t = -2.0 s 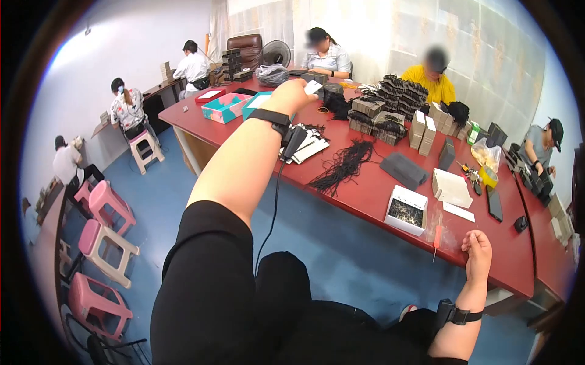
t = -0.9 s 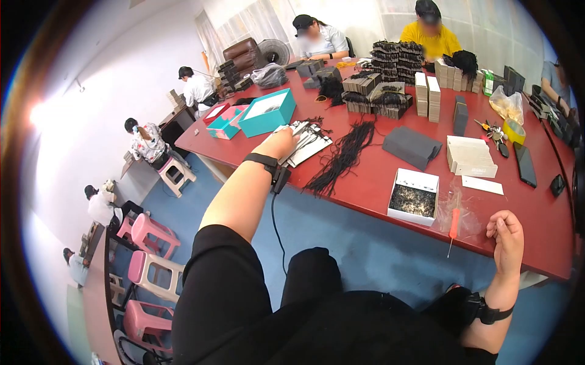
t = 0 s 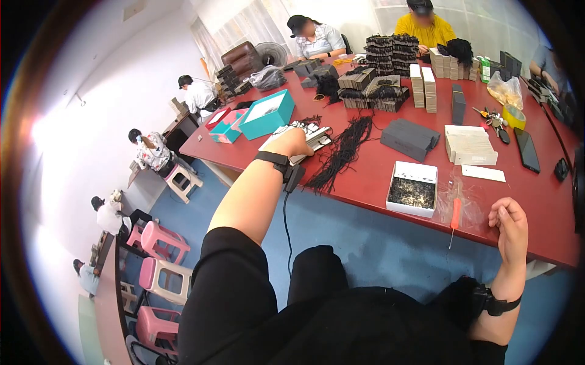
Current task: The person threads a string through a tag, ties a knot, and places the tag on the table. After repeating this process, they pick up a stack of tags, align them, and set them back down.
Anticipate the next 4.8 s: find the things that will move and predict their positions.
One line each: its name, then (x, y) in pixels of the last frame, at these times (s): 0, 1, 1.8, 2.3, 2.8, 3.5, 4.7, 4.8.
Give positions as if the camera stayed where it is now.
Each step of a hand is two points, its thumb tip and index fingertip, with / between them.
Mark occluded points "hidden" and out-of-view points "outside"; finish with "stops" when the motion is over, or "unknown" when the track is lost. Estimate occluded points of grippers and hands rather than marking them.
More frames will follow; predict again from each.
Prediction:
stack of paper tags: (314, 140) (310, 138) (284, 133) (395, 272) (413, 300) (405, 313) (480, 289) (484, 289)
left hand: (310, 153)/(301, 144) (309, 155)/(297, 143) (290, 134)/(296, 139) (411, 287)/(414, 283) (418, 291)/(434, 271) (412, 289)/(408, 287) (296, 152)/(287, 144) (298, 147)/(289, 138)
right hand: (501, 206)/(496, 208) (501, 205)/(496, 208) (499, 207)/(494, 210) (387, 308)/(391, 274) (401, 305)/(399, 296) (397, 304)/(386, 299) (494, 279)/(485, 275) (498, 279)/(488, 275)

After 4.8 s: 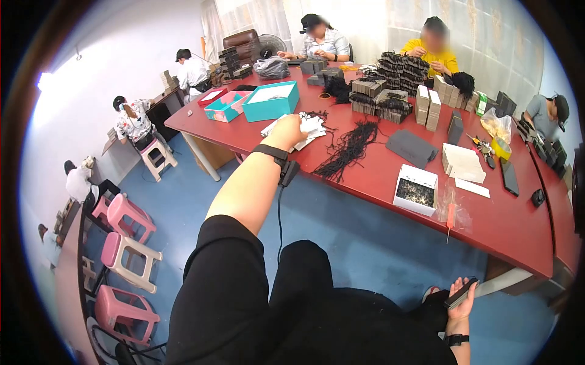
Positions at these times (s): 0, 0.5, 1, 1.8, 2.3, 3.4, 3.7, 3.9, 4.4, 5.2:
stack of paper tags: (461, 293) (462, 291) (461, 290) (458, 291) (458, 291) (459, 291) (459, 292) (459, 292) (477, 291) (457, 276)
bunch of white strung tags: hidden (315, 126) (318, 124) (317, 140) (310, 133) (301, 125) (308, 132) (307, 131) (347, 182) hidden
left hand: (305, 136)/(298, 126) (316, 133)/(308, 127) (318, 127)/(310, 121) (316, 148)/(310, 136) (310, 142)/(302, 132) (299, 129)/(291, 120) (303, 137)/(301, 128) (304, 137)/(299, 126) (360, 169)/(361, 167) (420, 322)/(466, 257)
right hand: (476, 282)/(467, 279) (476, 280)/(467, 276) (475, 279)/(466, 275) (473, 281)/(464, 276) (472, 281)/(463, 276) (472, 281)/(463, 277) (473, 282)/(463, 278) (473, 282)/(463, 278) (486, 274)/(469, 273) (460, 259)/(453, 251)

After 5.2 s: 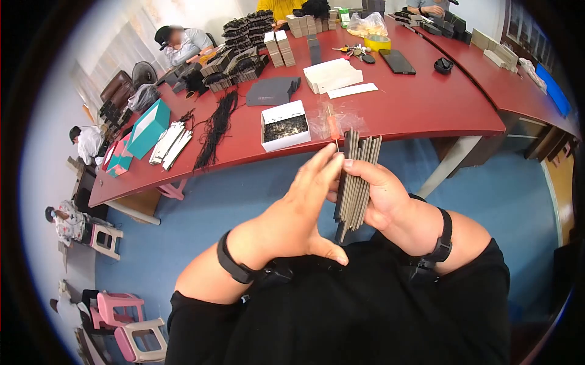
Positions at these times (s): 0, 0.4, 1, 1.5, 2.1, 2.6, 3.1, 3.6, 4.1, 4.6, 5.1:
stack of paper tags: (357, 182) (338, 200) (420, 87) (412, 98) (412, 100) (413, 106) (410, 103) (407, 98) (374, 127) (380, 172) (359, 236)
bunch of white strung tags: (177, 150) (177, 150) (177, 150) (183, 141) (171, 134) (174, 135) (177, 135) (175, 141) (211, 139) (363, 168) hidden
left hand: (344, 250)/(344, 159) (327, 259)/(327, 153) (189, 142)/(182, 133) (182, 150)/(179, 146) (171, 137)/(161, 138) (179, 143)/(165, 143) (183, 142)/(171, 139) (187, 148)/(171, 151) (217, 148)/(202, 145) (365, 196)/(353, 163) (351, 222)/(363, 186)
right hand: (347, 165)/(336, 161) (324, 196)/(311, 183) (422, 75)/(411, 70) (412, 86)/(404, 81) (411, 89)/(404, 83) (412, 94)/(407, 86) (409, 92)/(403, 84) (404, 88)/(397, 82) (366, 116)/(354, 103) (375, 159)/(362, 148) (351, 236)/(336, 226)

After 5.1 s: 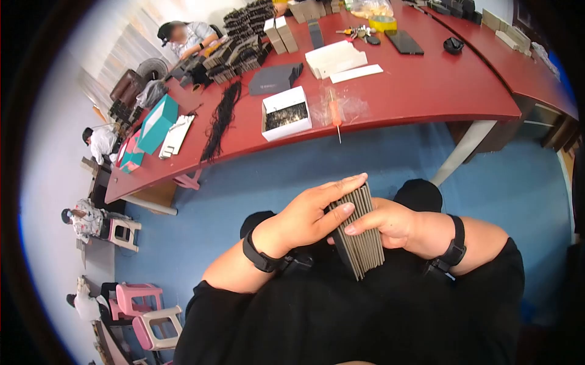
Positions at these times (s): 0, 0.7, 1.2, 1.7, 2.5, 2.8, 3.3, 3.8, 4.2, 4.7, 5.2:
stack of paper tags: (357, 228) (322, 221) (430, 72) (423, 73) stops
bunch of white strung tags: (176, 135) (176, 135) (176, 135) (181, 124) (182, 125) (185, 133) (189, 139) (187, 137) (189, 136) (181, 134) (178, 134)
left hand: (349, 213)/(362, 175) (323, 215)/(326, 157) (181, 139)/(177, 139) (181, 137)/(177, 131) (176, 140)/(173, 133) (182, 150)/(175, 145) (191, 154)/(181, 142) (185, 155)/(184, 136) (185, 154)/(184, 137) (181, 146)/(180, 133) (177, 143)/(177, 131)
right hand: (348, 228)/(334, 217) (324, 237)/(303, 216) (432, 62)/(420, 52) (421, 66)/(412, 54) stops

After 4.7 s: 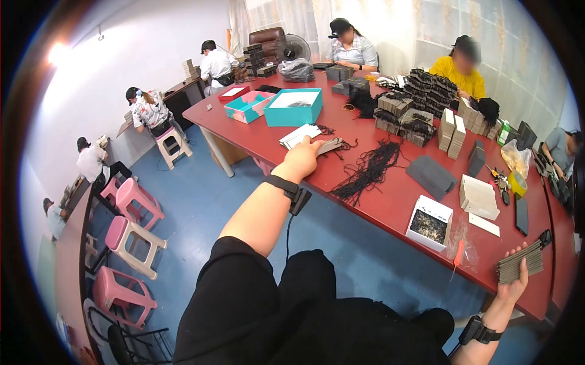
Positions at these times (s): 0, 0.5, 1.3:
left hand: (315, 155)/(322, 143) (311, 148)/(319, 137) (308, 143)/(313, 132)

